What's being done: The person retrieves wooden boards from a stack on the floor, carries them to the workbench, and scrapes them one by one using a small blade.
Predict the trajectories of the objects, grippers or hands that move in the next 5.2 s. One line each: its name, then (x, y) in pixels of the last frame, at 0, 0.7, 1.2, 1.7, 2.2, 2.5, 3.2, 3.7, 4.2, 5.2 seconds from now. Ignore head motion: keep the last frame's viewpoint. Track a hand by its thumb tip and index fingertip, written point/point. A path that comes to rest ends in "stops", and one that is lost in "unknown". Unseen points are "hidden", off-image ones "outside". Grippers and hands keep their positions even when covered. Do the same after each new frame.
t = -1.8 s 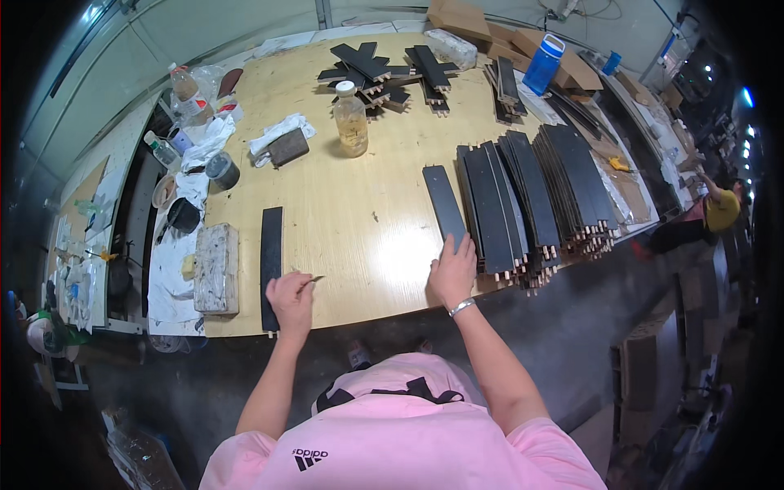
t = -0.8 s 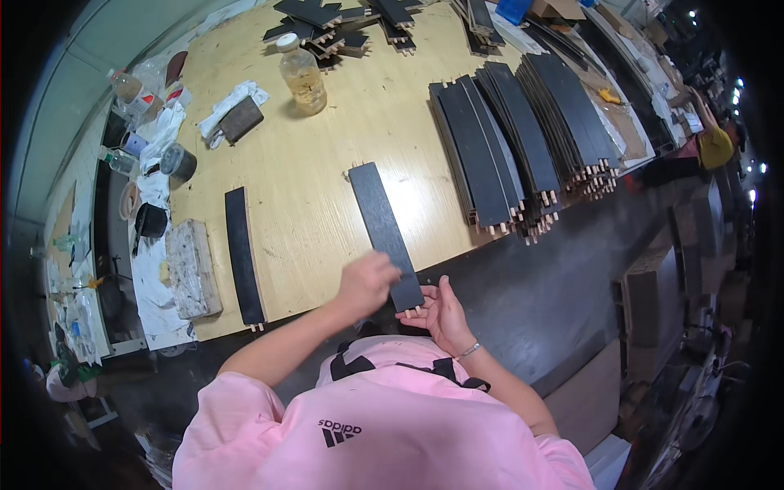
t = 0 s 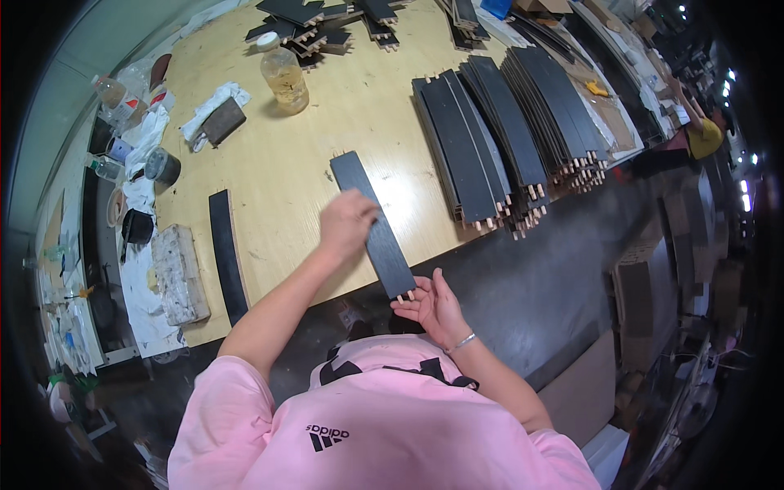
small scraping blade: (375, 211) (359, 182) (356, 185) (353, 188) (349, 196) (346, 201) (359, 219) (330, 208) (294, 246) (380, 294)
black wooden board with dowels: (375, 227) (388, 249) (388, 250) (388, 248) (383, 244) (380, 244) (380, 243) (380, 239) (354, 238) (379, 234)
left hand: (378, 221)/(375, 218) (354, 187)/(353, 190) (365, 223)/(367, 224) (345, 192)/(351, 185) (344, 199)/(344, 194) (343, 206)/(342, 203) (353, 217)/(351, 215) (324, 212)/(326, 207) (290, 252)/(289, 246) (373, 295)/(369, 291)
right hand: (437, 269)/(409, 283) (424, 303)/(426, 312) (427, 303)/(430, 313) (416, 304)/(436, 293) (372, 253)/(388, 208) (374, 255)/(387, 208) (373, 256)/(387, 209) (382, 255)/(363, 217) (346, 256)/(329, 250) (359, 205)/(362, 197)

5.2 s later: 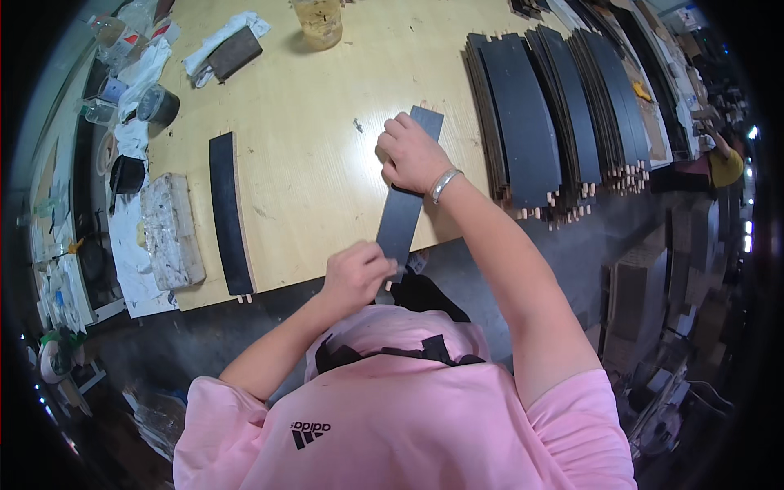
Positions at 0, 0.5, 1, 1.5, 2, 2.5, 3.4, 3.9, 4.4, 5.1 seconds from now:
small scraping blade: (401, 268) (394, 266) (387, 263) (393, 232) (371, 234) (349, 235) (327, 207) (250, 241) (226, 265) (238, 233)
black wooden board with dowels: (404, 198) (401, 198) (404, 197) (401, 197) (403, 197) (401, 197) (437, 183) (315, 211) (227, 217) (227, 217)
left hand: (392, 268)/(389, 264) (390, 257)/(385, 255) (385, 260)/(382, 256) (385, 243)/(387, 238) (387, 297)/(393, 295) (341, 248)/(340, 248) (320, 217)/(316, 219) (252, 252)/(251, 255) (226, 271)/(228, 273) (240, 243)/(236, 243)
right hand: (386, 162)/(390, 154) (385, 158)/(387, 150) (388, 159)/(390, 151) (384, 157)/(386, 150) (388, 156)/(389, 149) (389, 153)/(392, 144) (444, 220)/(441, 199) (328, 240)/(322, 226) (303, 242)/(305, 240) (288, 302)/(298, 296)

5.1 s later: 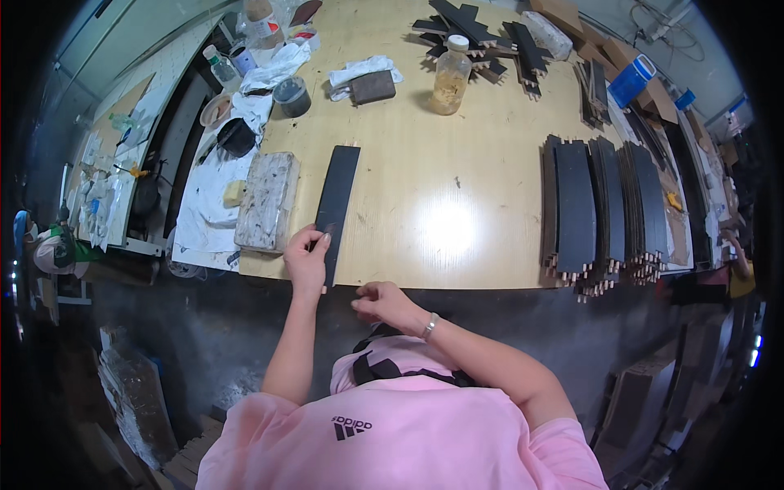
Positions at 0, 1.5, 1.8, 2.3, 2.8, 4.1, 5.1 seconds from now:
small scraping blade: (328, 230) hidden hidden hidden (445, 307) (474, 311) (438, 242)
black wooden board with dowels: hidden (462, 230) (460, 232) (459, 233) (465, 233) (524, 247) (426, 208)
left hand: (327, 239)/(323, 238) (450, 300)/(450, 301) (449, 272)/(450, 273) (447, 286)/(446, 287) (437, 302)/(440, 297) (457, 317)/(469, 300) (424, 251)/(428, 248)
right hand: (354, 301)/(360, 302) (450, 312)/(448, 309) (448, 319)/(447, 308) (456, 332)/(452, 300) (463, 306)/(458, 303) (503, 275)/(506, 301) (418, 286)/(424, 297)

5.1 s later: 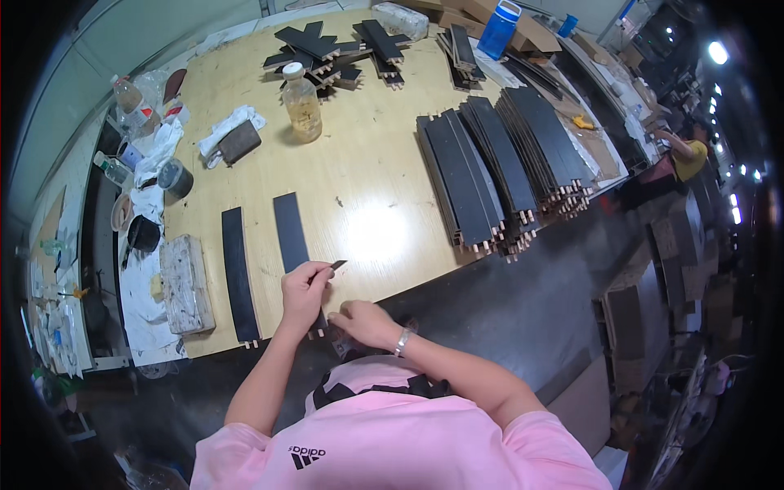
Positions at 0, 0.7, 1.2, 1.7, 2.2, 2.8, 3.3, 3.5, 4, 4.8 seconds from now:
small scraping blade: (338, 265) (276, 260) (329, 237) hidden hidden hidden (337, 230) (335, 197) hidden hidden
black wooden board with dowels: (293, 245) (257, 252) stops
black wooden board with dowels: hidden (463, 175) (361, 256) (362, 259) (360, 256) (353, 245) (366, 265) stops
left hand: (329, 277)/(332, 273) (276, 268)/(279, 264) (320, 243)/(322, 241) (358, 274)/(363, 270) (375, 305)/(380, 300) (362, 292)/(363, 288) (328, 235)/(328, 232) (331, 206)/(329, 206) (341, 230)/(344, 228) (394, 323)/(394, 319)
right hand: (338, 311)/(350, 318) (462, 241)/(480, 214) (386, 317)/(398, 292) (416, 296)/(395, 316) (434, 289)/(392, 312) (400, 301)/(413, 285) (407, 312)/(386, 315) (407, 314)/(386, 316) (415, 302)/(383, 314) (434, 293)/(399, 309)

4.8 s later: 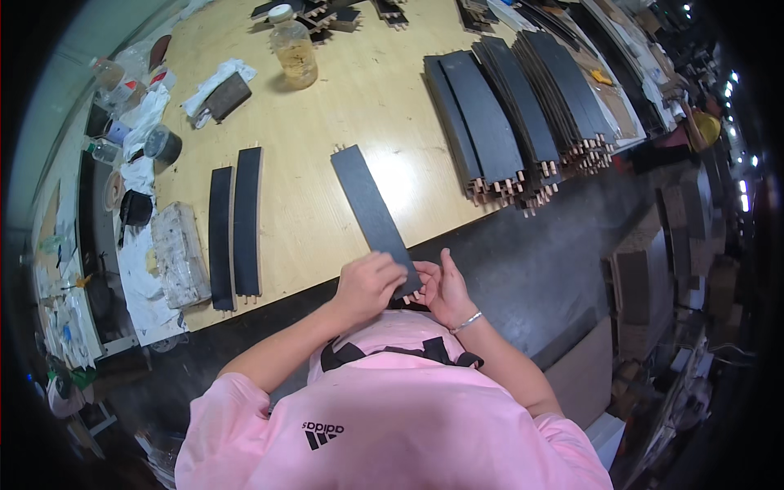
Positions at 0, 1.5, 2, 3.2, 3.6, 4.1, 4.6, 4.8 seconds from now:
small scraping blade: hidden (319, 143) hidden (381, 204) (360, 192) (332, 176) (366, 141) (377, 156)
black wooden board with dowels: (375, 220) (270, 205) stops
black wooden board with dowels: hidden (368, 206) (369, 212) (368, 214) (372, 217) (371, 217) (395, 217) (401, 218)
left hand: (403, 283)/(402, 278) (313, 149)/(311, 148) (344, 196)/(347, 195) (368, 201)/(364, 198) (346, 188)/(348, 189) (326, 190)/(321, 189) (360, 148)/(354, 148) (371, 169)/(370, 168)
right hand: (446, 248)/(409, 266) (408, 260)/(416, 254) (436, 244)/(399, 260) (405, 271)/(397, 270) (409, 276)/(401, 272) (399, 284)/(415, 255) (428, 269)/(403, 279) (439, 260)/(405, 276)

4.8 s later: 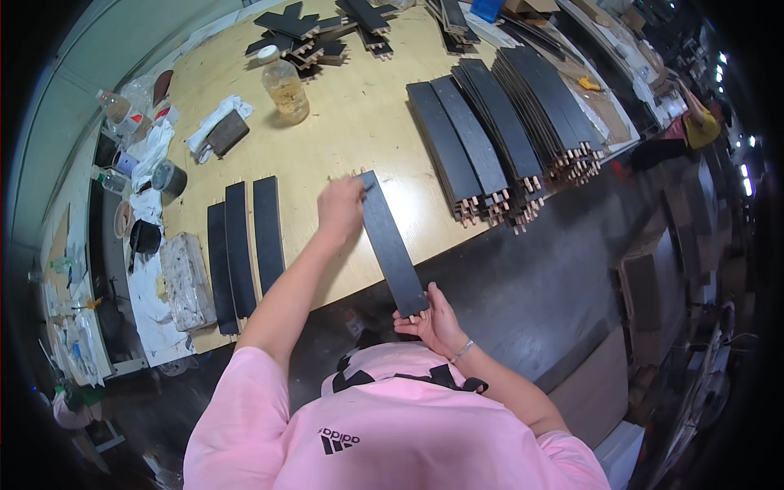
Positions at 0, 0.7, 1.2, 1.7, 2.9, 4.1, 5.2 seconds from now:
small scraping blade: (368, 187) hidden hidden (292, 252) (386, 249) hidden (354, 192)
black wooden board with dowels: (391, 245) (389, 243) (377, 238) (246, 257) (244, 264) stops
black wooden board with dowels: hidden hidden hidden hidden (494, 127) (391, 229) (395, 238)
left hand: (362, 200)/(362, 199) (409, 318)/(409, 315) (410, 278)/(409, 271) (286, 263)/(286, 259) (377, 259)/(374, 259) (374, 219)/(375, 220) (347, 197)/(344, 197)
right hand: (432, 283)/(400, 300) (456, 275)/(412, 292) (421, 292)/(408, 293) (310, 316)/(306, 317) (498, 188)/(522, 162) (456, 258)/(429, 268) (430, 289)/(412, 282)

